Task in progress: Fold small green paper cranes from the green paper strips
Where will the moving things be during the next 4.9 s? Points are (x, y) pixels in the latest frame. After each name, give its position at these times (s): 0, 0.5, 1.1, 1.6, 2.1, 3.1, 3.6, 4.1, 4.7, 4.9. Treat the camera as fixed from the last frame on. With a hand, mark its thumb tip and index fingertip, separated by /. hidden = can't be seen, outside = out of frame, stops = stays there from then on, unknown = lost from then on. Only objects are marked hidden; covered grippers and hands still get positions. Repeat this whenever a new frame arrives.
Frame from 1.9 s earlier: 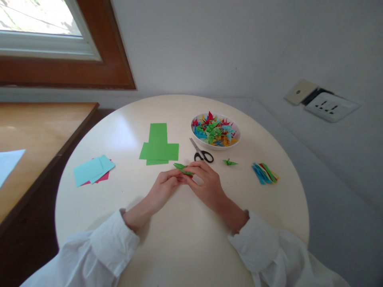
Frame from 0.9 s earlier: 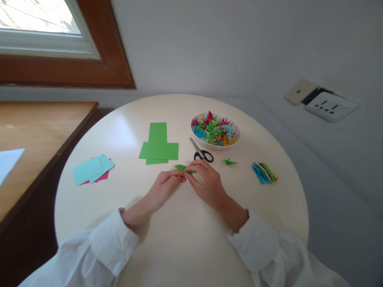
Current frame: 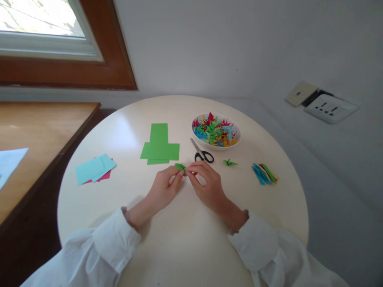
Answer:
left hand: (183, 172)/(186, 178) (184, 170)/(182, 175) (185, 169)/(182, 171) (186, 169)/(181, 165) (186, 171)/(185, 170) (185, 167)/(178, 166) (186, 168)/(182, 166) (186, 167)/(179, 166) (186, 167)/(182, 168) (186, 167)/(179, 164)
right hand: (190, 171)/(185, 172) (191, 170)/(185, 172) (186, 172)/(184, 171) (185, 170)/(186, 168) (184, 172)/(186, 169) (183, 168)/(185, 164) (184, 168)/(186, 165) (184, 168)/(187, 166) stops

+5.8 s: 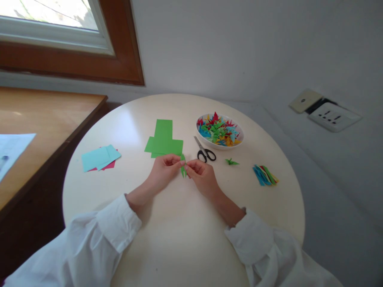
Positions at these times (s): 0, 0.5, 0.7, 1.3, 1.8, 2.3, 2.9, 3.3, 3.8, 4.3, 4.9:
partly folded green paper crane: (183, 165) (184, 165) (184, 165) (186, 163) (183, 174) (185, 175) (182, 168) (182, 170) (182, 171) (180, 172) (183, 167)
left hand: (188, 163)/(183, 163) (190, 164)/(184, 170) (190, 166)/(182, 172) (187, 163)/(183, 160) (188, 170)/(186, 171) (187, 175)/(186, 174) (187, 167)/(185, 166) (186, 169)/(183, 167) (185, 170)/(183, 169) (187, 169)/(184, 168) (183, 164)/(183, 161)
right hand: (183, 166)/(185, 169) (182, 170)/(184, 177) (182, 172)/(185, 178) (189, 163)/(192, 168) (187, 166)/(192, 172) (189, 162)/(195, 172) (191, 167)/(187, 164) (188, 170)/(183, 170) (187, 170)/(183, 172) (187, 170)/(183, 173) (188, 171)/(183, 170)

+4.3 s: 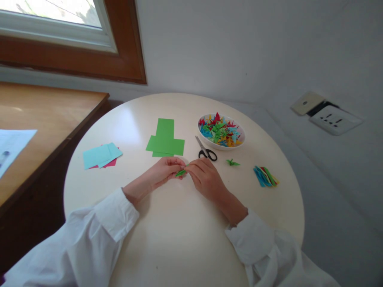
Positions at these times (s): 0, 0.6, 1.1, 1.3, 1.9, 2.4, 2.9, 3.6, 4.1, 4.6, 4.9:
partly folded green paper crane: (181, 171) (184, 166) (184, 166) (185, 165) (187, 163) (188, 163) (187, 165) stops
right hand: (188, 170)/(184, 172) (189, 171)/(184, 169) (188, 170)/(183, 169) (189, 169)/(184, 169) (191, 168)/(187, 167) (189, 167)/(188, 166) (189, 164)/(188, 165) (189, 163)/(189, 166) (188, 164)/(192, 165) (188, 163)/(190, 160) (188, 164)/(187, 156)

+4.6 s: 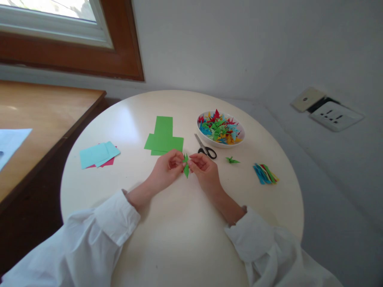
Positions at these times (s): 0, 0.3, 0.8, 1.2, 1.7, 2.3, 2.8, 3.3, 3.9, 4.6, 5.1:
partly folded green paper crane: (186, 166) (185, 166) (185, 168) (185, 169) (184, 171) (186, 175) (189, 162) (190, 161) (188, 163) (187, 169) (187, 170)
left hand: (187, 165)/(184, 161) (187, 166)/(184, 163) (186, 168)/(181, 167) (186, 169)/(180, 167) (190, 170)/(181, 168) (194, 171)/(191, 173) (187, 165)/(192, 160) (189, 165)/(189, 167) (190, 166)/(190, 168) stops
right hand: (188, 162)/(190, 159) (187, 162)/(186, 154) (186, 164)/(184, 156) (187, 163)/(186, 157) (187, 163)/(186, 160) (190, 162)/(190, 164) (195, 160)/(192, 153) (191, 163)/(189, 165) (190, 164)/(187, 162) (191, 166)/(184, 165) (192, 167)/(183, 166)

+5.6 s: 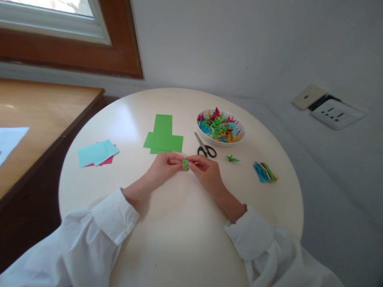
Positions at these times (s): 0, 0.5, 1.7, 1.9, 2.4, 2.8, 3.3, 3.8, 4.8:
left hand: (189, 165)/(188, 164) (189, 166)/(189, 164) (186, 160)/(185, 158) (186, 160)/(185, 161) (189, 166)/(190, 165) (186, 162)/(185, 168) (191, 162)/(189, 172) (190, 162)/(188, 172) (188, 159)/(190, 166)

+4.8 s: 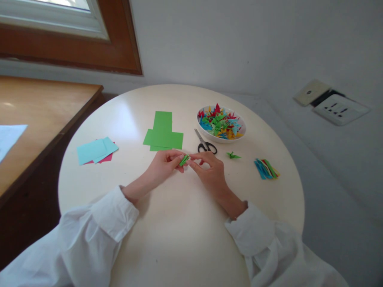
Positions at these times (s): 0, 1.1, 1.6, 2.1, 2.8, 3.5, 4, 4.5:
left hand: (188, 156)/(190, 163) (192, 161)/(193, 160) (192, 164)/(192, 157) (189, 161)/(190, 161) (187, 160)/(188, 161) (188, 159)/(182, 163) (187, 156)/(186, 153) (186, 158)/(189, 154)
right hand: (189, 161)/(188, 159) (191, 161)/(191, 163) (191, 160)/(188, 161) (190, 160)/(189, 160) (188, 159)/(189, 164) (187, 161)/(189, 165) (186, 163)/(185, 167) (189, 158)/(189, 162)

